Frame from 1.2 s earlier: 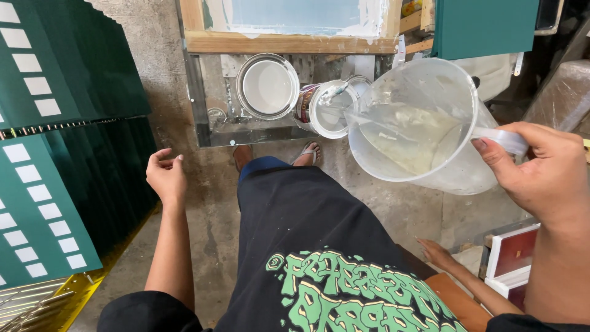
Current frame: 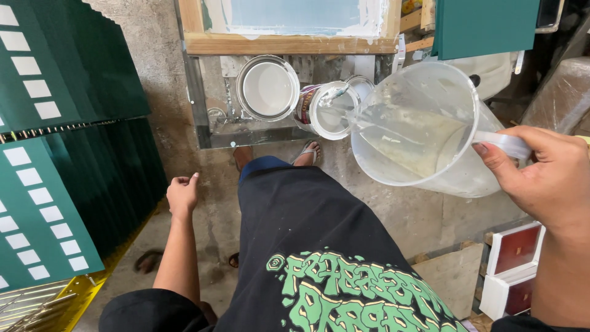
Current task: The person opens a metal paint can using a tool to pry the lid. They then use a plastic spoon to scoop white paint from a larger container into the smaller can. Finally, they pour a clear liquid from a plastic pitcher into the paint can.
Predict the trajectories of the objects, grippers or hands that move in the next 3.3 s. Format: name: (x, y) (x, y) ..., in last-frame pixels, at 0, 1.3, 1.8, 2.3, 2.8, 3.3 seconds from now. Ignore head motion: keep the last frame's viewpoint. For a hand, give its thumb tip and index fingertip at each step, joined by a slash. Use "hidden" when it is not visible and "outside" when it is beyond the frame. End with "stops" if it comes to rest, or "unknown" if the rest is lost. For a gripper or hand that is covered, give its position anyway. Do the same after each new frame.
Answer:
clear plastic pitcher: (429, 131) (436, 130) (431, 129) (432, 126) (420, 138) (448, 178)
left hand: (196, 174)/(187, 181) (204, 197)/(186, 189) (204, 193)/(191, 189) (202, 189)/(193, 191) (236, 157)/(238, 145) (213, 145)/(227, 141)
right hand: (477, 144)/(493, 135) (483, 149)/(498, 142) (479, 144)/(494, 137) (478, 142)/(496, 135) (478, 167)/(490, 165) (485, 219)/(476, 225)

